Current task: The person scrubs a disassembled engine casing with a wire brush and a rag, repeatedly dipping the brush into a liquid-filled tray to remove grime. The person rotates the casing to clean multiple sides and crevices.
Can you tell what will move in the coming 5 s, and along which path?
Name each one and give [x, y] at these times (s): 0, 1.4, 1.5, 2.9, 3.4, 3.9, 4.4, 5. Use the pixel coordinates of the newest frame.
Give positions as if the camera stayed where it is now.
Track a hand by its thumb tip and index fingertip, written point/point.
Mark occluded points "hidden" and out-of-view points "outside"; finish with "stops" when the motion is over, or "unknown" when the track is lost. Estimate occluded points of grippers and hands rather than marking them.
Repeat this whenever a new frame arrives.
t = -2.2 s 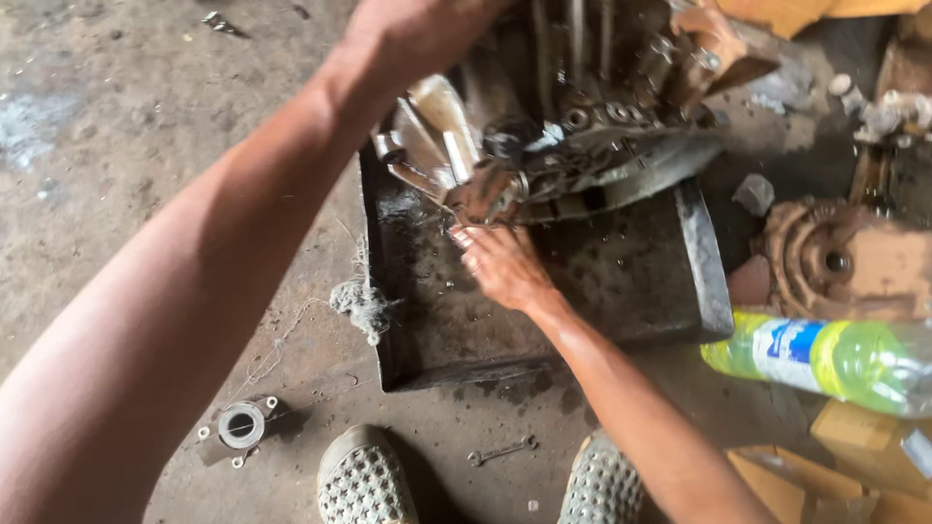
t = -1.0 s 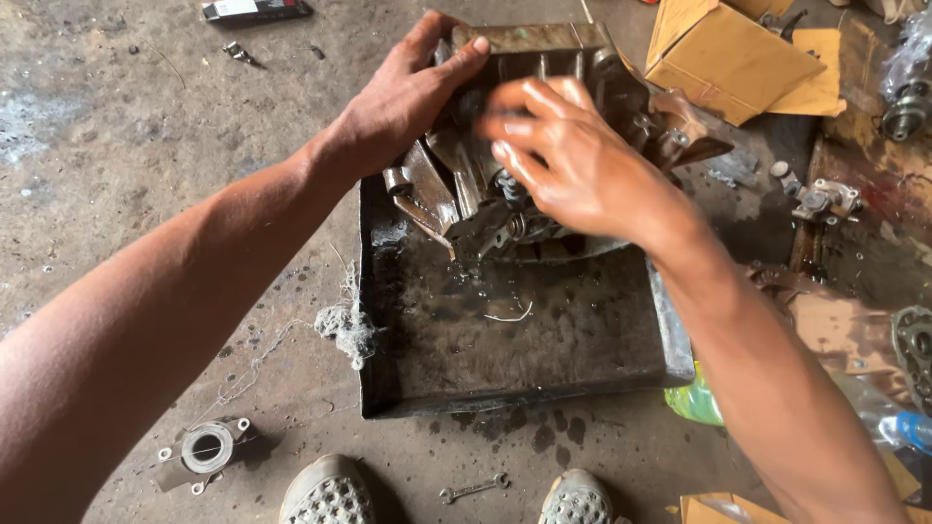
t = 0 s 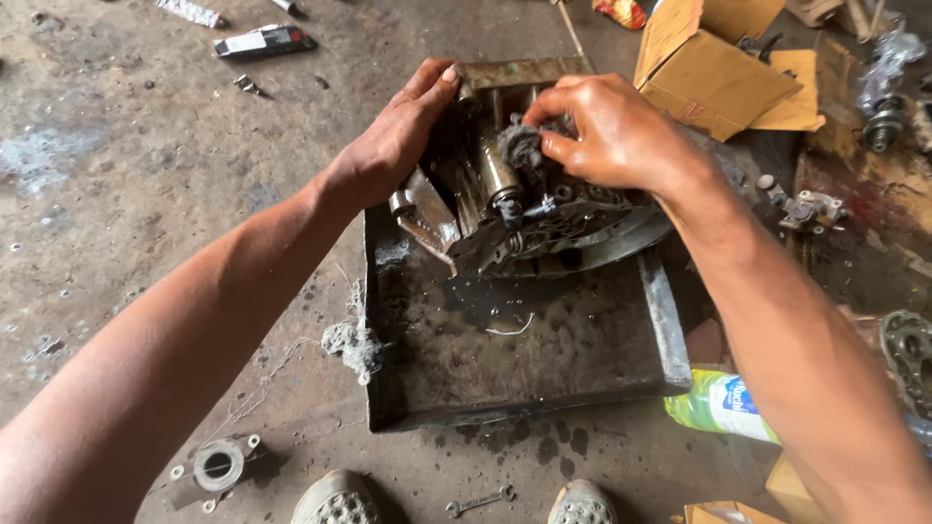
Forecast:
dark grey scrubbing rag wad: [527, 143] [543, 94] [546, 104] [572, 203] [578, 189] [556, 166] [552, 177] [566, 169]
left hand: [448, 77]/[476, 80] [460, 40]/[456, 48] [467, 37]/[458, 40] [483, 60]/[485, 77] [472, 56]/[472, 70] [465, 62]/[468, 62] [473, 55]/[475, 37] [465, 44]/[451, 26]
right hand: [530, 139]/[525, 122] [567, 62]/[539, 51] [544, 55]/[522, 38] [578, 203]/[554, 191] [597, 211]/[578, 195] [572, 200]/[569, 171] [549, 209]/[563, 192] [590, 193]/[570, 165]

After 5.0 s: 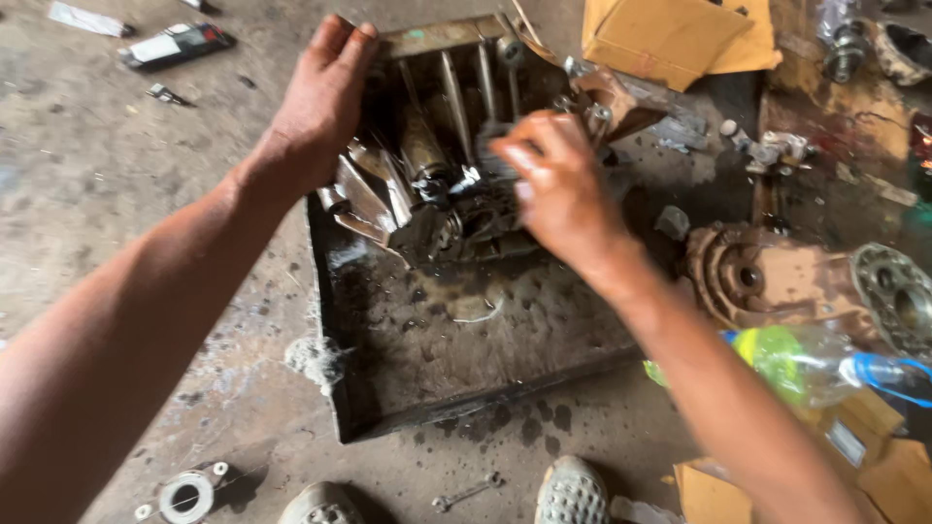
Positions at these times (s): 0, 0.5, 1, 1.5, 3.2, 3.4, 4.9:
large ribbed metal engine casing: [469, 138] [466, 147] [486, 138] [477, 156] [510, 156] [510, 148] [487, 146]
dark grey scrubbing rag wad: [495, 148] [639, 162] [454, 276] hidden [394, 218] [397, 234] [337, 138]
left hand: [365, 31]/[352, 12] [373, 70]/[390, 33] [388, 82]/[381, 47] [383, 89]/[363, 41] [386, 232]/[377, 203] [405, 258]/[387, 227] [352, 182]/[331, 135]
right hand: [524, 171]/[497, 145] [662, 173]/[653, 140] [459, 308]/[464, 292] [393, 287]/[402, 261] [401, 79]/[416, 82] [393, 73]/[404, 77] [337, 58]/[355, 74]

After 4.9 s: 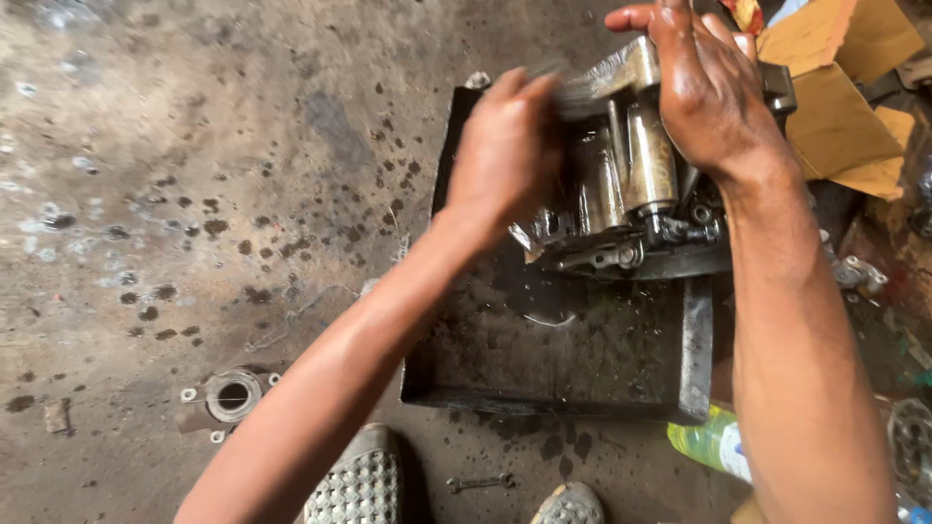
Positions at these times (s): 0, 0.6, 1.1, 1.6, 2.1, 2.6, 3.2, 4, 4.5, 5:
large ribbed metal engine casing: [641, 157] [617, 179] [617, 179] [617, 179] [637, 175] [632, 179] [626, 173] [623, 173] [640, 151] [630, 179]
dark grey scrubbing rag wad: [550, 84] [463, 232] [531, 293] [492, 244] [554, 303] [517, 296] [504, 305] [515, 313] [555, 171] hidden
left hand: [535, 136]/[548, 79] [457, 254]/[445, 218] [522, 302]/[514, 285] [476, 228]/[469, 213] [535, 151]/[516, 130] [485, 210]/[468, 204] [475, 253]/[471, 208] [499, 320]/[512, 246] [538, 251]/[533, 181] [514, 195]/[547, 191]
right hand: [682, 12]/[622, 30] [742, 39]/[701, 4] [575, 312]/[582, 305] [504, 295]/[519, 270] [552, 313]/[555, 299] [510, 299]/[518, 284] [506, 319]/[495, 306] [516, 338]/[510, 305] [583, 240]/[577, 171] [565, 258]/[562, 216]

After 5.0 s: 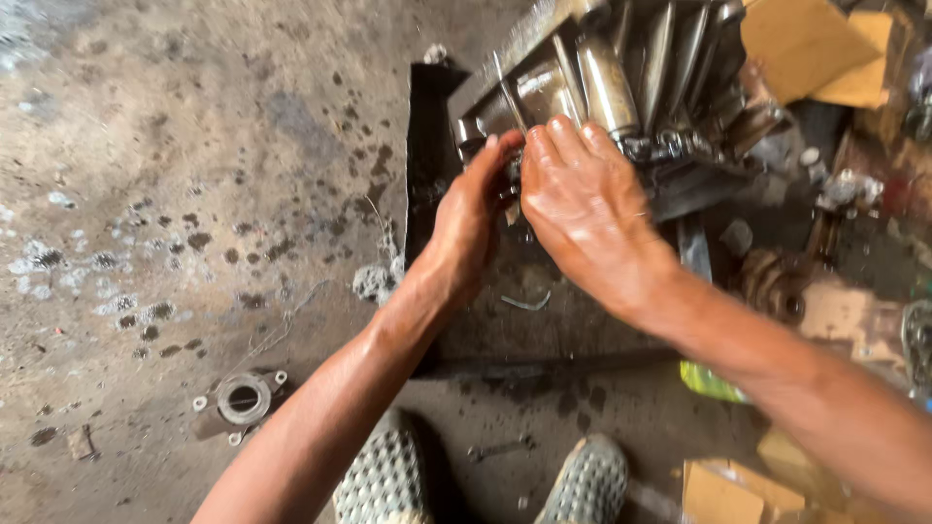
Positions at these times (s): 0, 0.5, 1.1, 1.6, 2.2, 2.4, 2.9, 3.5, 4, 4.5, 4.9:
large ribbed metal engine casing: [604, 102] [644, 99] [696, 62] [717, 71] [694, 74] [699, 75] [701, 57] [664, 79] [670, 112] [645, 111] [651, 119]
dark grey scrubbing rag wad: hidden hidden [561, 261] [718, 89] [744, 133] [750, 90] [765, 102] [755, 139] [748, 165] [718, 131] [722, 139]
left hand: [487, 139]/[523, 131] [552, 179]/[534, 120] [681, 156]/[678, 101] [668, 160]/[646, 136] [659, 156]/[636, 130] [661, 154]/[636, 130] [668, 151]/[636, 122] outside [712, 63]/[649, 22] [718, 65]/[653, 17] [756, 11]/[644, 26]
right hand: [546, 192]/[536, 149] [536, 230]/[550, 206] [571, 270]/[552, 253] [710, 116]/[729, 74] [756, 162]/[748, 132] [750, 107]/[768, 89] [762, 101]/[785, 86] [754, 119]/[755, 97] [746, 165]/[748, 146] [728, 151]/[728, 125] [718, 192]/[693, 152]

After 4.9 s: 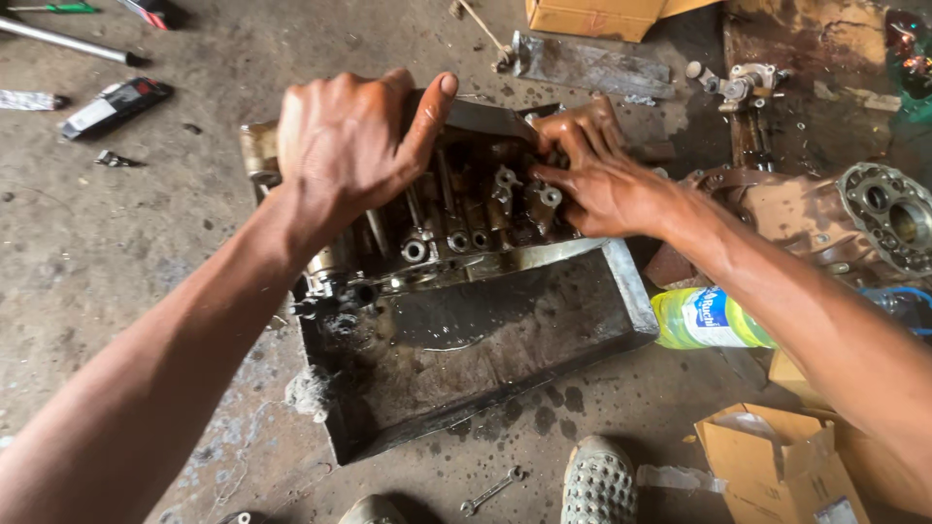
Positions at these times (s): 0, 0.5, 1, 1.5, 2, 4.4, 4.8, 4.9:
large ribbed metal engine casing: [444, 196] [438, 202] [436, 201] [448, 202] [474, 172] [459, 167] [469, 162] [467, 162]
dark grey scrubbing rag wad: [552, 156] [462, 138] [502, 130] [561, 145] [599, 187] hidden [610, 257] [579, 244]
left hand: [446, 90]/[386, 133] [436, 169]/[396, 118] [437, 160]/[390, 116] [470, 165]/[404, 95] [507, 118]/[484, 57] [504, 130]/outside [499, 133]/outside [498, 134]/outside
right hand: [579, 201]/[531, 180] [501, 138]/[476, 116] [521, 141]/[496, 108] [578, 180]/[578, 161] [603, 216]/[611, 193] [565, 253]/[549, 220] [618, 272]/[608, 246] [596, 260]/[585, 234]

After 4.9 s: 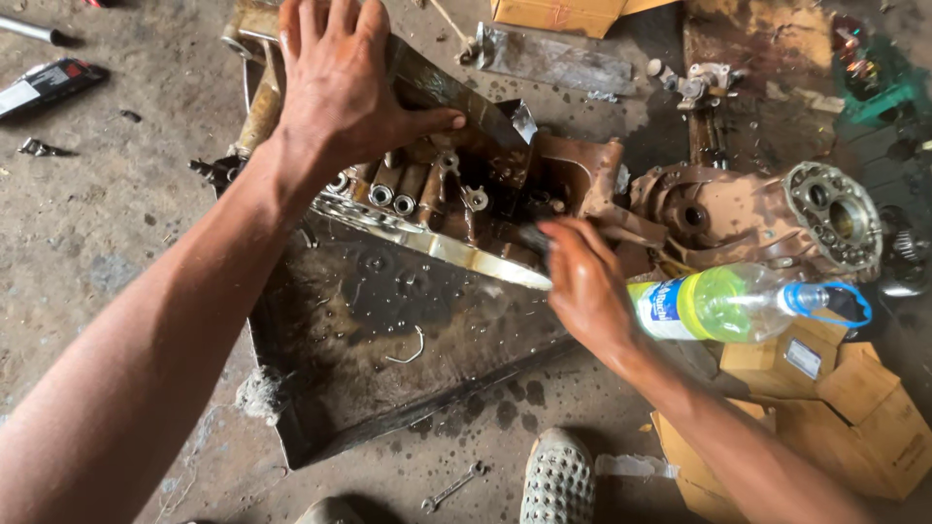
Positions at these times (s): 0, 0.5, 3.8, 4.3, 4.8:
large ribbed metal engine casing: [419, 153] [413, 152] hidden hidden [459, 142]
dark grey scrubbing rag wad: [534, 236] [508, 220] [506, 311] [524, 227] [546, 218]
right hand: [551, 252]/[540, 226] [519, 224]/[521, 203] [508, 311]/[492, 298] [548, 252]/[535, 221] [583, 261]/[575, 224]

